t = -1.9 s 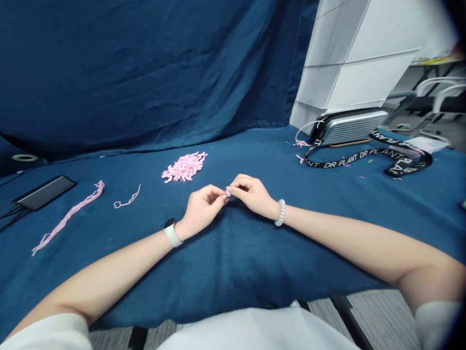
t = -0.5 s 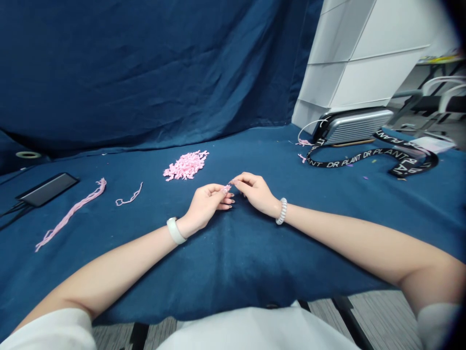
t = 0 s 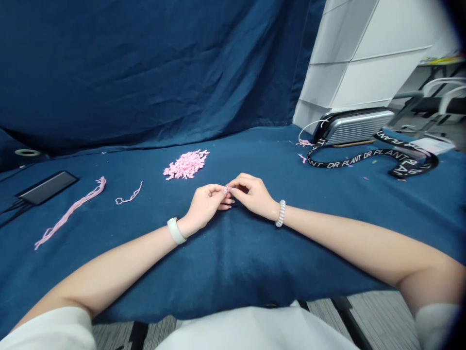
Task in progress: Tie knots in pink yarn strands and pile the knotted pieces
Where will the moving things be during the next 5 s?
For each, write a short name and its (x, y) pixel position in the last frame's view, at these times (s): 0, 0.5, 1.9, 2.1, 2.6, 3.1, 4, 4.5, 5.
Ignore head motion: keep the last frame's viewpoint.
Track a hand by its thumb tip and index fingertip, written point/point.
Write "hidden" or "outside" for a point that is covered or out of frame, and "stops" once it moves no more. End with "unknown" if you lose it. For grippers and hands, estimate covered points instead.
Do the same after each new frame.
right hand: (231, 189)/(227, 191) (234, 186)/(231, 188) (232, 183)/(231, 187) (231, 185)/(231, 190) (231, 185)/(231, 191) (229, 184)/(236, 195) (231, 181)/(236, 191) stops

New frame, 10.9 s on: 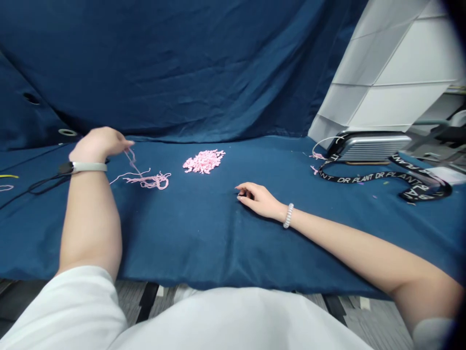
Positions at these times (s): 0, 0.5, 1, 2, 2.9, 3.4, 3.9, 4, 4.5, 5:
single pink yarn strand: hidden (126, 130) (162, 148) (234, 184) (220, 168) (222, 184) (226, 185) (227, 181) (234, 175) (244, 171)
right hand: (240, 196)/(236, 189) (240, 197)/(235, 189) (239, 196)/(235, 188) (250, 179)/(251, 191) (241, 199)/(244, 204) (239, 208)/(242, 215) (243, 213)/(249, 222) (243, 200)/(250, 210) (259, 162)/(263, 171) (271, 153)/(271, 148)

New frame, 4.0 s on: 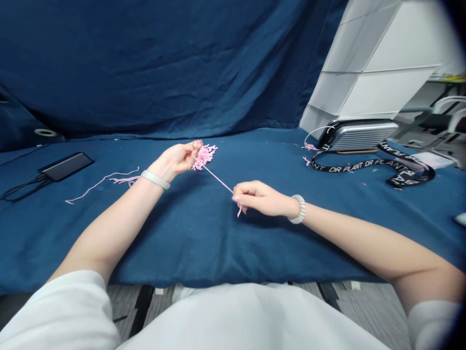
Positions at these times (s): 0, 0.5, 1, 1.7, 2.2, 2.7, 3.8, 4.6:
single pink yarn strand: (218, 179) (225, 171) (236, 167) (244, 187) (234, 188) (232, 187) (234, 190) (235, 190)
left hand: (196, 151)/(198, 141) (214, 165)/(220, 156) (222, 169)/(228, 163) (235, 180)/(235, 177) (237, 180)/(236, 178) (237, 179)/(236, 180) (238, 183)/(239, 183) (238, 182)/(236, 186)
right hand: (234, 198)/(242, 207) (250, 157)/(255, 166) (262, 148)/(262, 143) (253, 151)/(255, 145) (239, 173)/(238, 175) (237, 175)/(237, 176) (232, 181)/(230, 176) (235, 174)/(232, 176)

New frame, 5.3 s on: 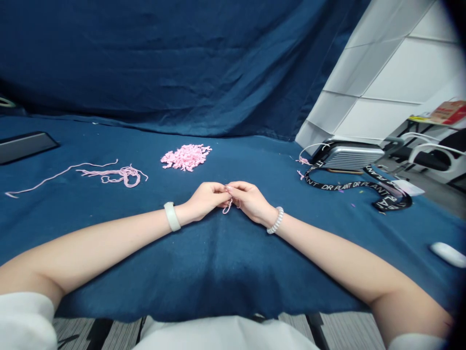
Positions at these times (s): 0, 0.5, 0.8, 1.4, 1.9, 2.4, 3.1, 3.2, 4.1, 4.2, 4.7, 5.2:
single pink yarn strand: (228, 204) (228, 206) (229, 205) (229, 203) (229, 196) (228, 193) (234, 201) (234, 203) (231, 204) (231, 205) (231, 205) (232, 198)
left hand: (233, 196)/(230, 199) (234, 196)/(232, 200) (234, 196)/(231, 200) (235, 191)/(233, 194) (230, 185)/(229, 187) (228, 182)/(226, 188) (236, 196)/(231, 201) (235, 199)/(230, 204) (233, 206)/(231, 209) (232, 207)/(229, 210) (234, 207)/(230, 211) (236, 201)/(228, 206)
right hand: (228, 190)/(227, 189) (228, 190)/(227, 190) (227, 189)/(229, 192) (232, 184)/(228, 183) (223, 198)/(222, 183) (227, 192)/(221, 190) (233, 186)/(230, 187) (231, 190)/(228, 192) (231, 196)/(223, 197) (230, 199)/(220, 198) (229, 199)/(227, 202) (237, 182)/(240, 186)

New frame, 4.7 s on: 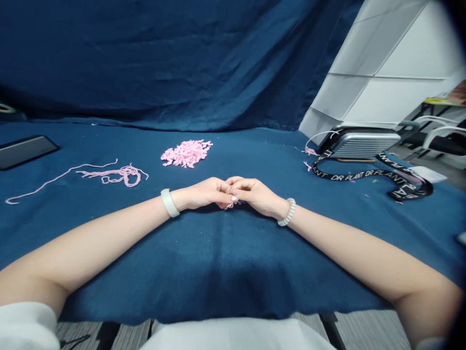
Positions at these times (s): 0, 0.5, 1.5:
left hand: (238, 202)/(234, 206) (239, 196)/(232, 202) (242, 235)/(234, 236)
right hand: (232, 194)/(230, 197) (240, 175)/(243, 180) (242, 172)/(246, 178)

